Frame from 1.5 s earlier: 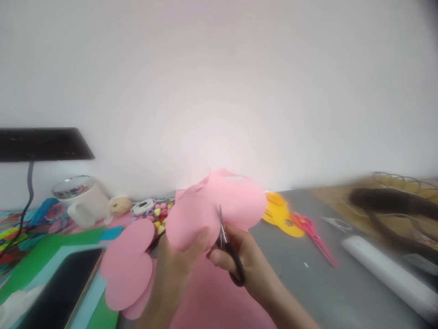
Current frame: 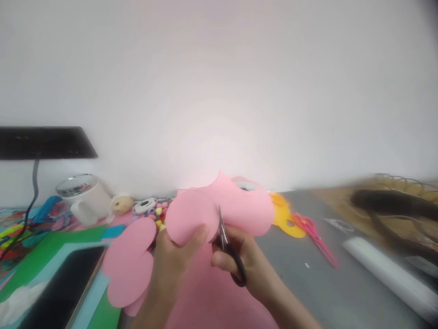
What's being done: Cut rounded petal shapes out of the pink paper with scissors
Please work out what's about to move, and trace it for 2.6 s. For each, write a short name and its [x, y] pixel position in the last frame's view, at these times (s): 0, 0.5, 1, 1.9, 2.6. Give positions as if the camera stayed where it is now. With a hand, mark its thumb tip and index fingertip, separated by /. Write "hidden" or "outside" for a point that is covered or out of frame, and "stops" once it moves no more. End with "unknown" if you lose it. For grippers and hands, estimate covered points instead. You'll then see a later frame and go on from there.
left hand: [207, 223]/[197, 218] [207, 225]/[199, 222] [212, 224]/[205, 236] [213, 225]/[206, 234] [214, 224]/[208, 235]

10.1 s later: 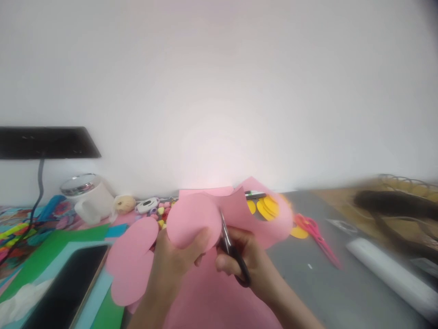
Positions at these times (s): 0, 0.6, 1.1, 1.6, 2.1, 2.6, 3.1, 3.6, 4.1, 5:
pink paper sheet with cut-outs: [252, 220] [255, 221] [256, 225] [257, 226] [257, 227] [259, 232] [260, 233] [264, 237] stops
left hand: [207, 229]/[197, 252] [206, 226]/[205, 254] [211, 230]/[205, 260] [210, 231]/[205, 262] [210, 231]/[205, 262] [209, 230]/[202, 262] [208, 225]/[210, 251] [211, 230]/[202, 262] stops
right hand: [212, 263]/[221, 260] [211, 263]/[213, 254] [214, 258]/[215, 255] [216, 262]/[219, 254] [214, 261]/[216, 253] [215, 259]/[217, 253] [213, 260]/[215, 255] [212, 259]/[219, 248] [215, 254]/[218, 248] [212, 255]/[218, 249]

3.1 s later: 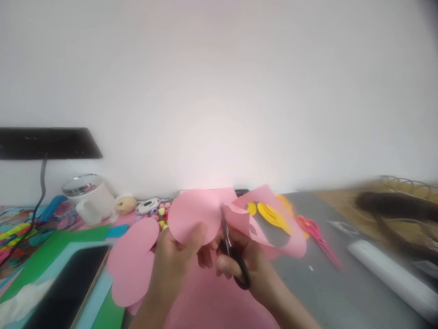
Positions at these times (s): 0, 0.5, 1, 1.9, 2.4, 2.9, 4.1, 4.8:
pink paper sheet with cut-outs: [260, 235] [264, 238] [264, 238] [265, 238] [263, 235] [264, 234] [269, 228] [269, 227]
left hand: [208, 227]/[210, 253] [211, 231]/[202, 263] [212, 232]/[203, 262] [208, 230]/[200, 261] stops
right hand: [213, 261]/[216, 256] [212, 260]/[219, 249] [215, 255]/[218, 249] [212, 256]/[218, 250] [213, 254]/[222, 252] [212, 253]/[219, 250] [214, 250]/[222, 254] [218, 253]/[225, 257]

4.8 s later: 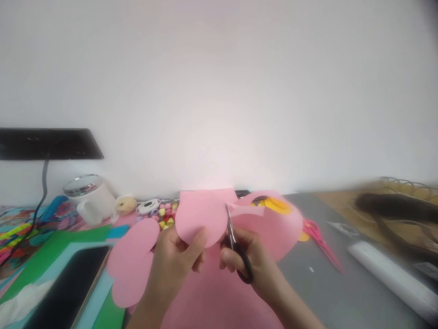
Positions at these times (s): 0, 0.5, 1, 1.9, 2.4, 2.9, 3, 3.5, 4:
black-handled scissors: [235, 245] [236, 244] [235, 244] [236, 244] [238, 240] [278, 229] [283, 229] [264, 232] hidden
pink paper sheet with cut-outs: [270, 228] [268, 225] [268, 225] [268, 223] [260, 221] [243, 216] [240, 216] [215, 196] [254, 192]
rounded pink paper petal: [201, 219] [204, 221] [203, 220] [202, 217] [184, 204] [130, 252] stops
left hand: [208, 229]/[200, 263] [210, 235]/[198, 264] [207, 233]/[195, 259] [202, 229]/[189, 255] [189, 217]/[183, 239] [160, 223]/[165, 216] [183, 219]/[185, 215] [207, 222]/[208, 205] [239, 251]/[243, 255]
right hand: [219, 254]/[226, 257] [217, 249]/[230, 253] [216, 251]/[227, 254] [220, 252]/[222, 251] [222, 242]/[223, 243] [260, 216]/[267, 211] [265, 217]/[273, 211] [243, 227]/[245, 229] [244, 211]/[239, 204]

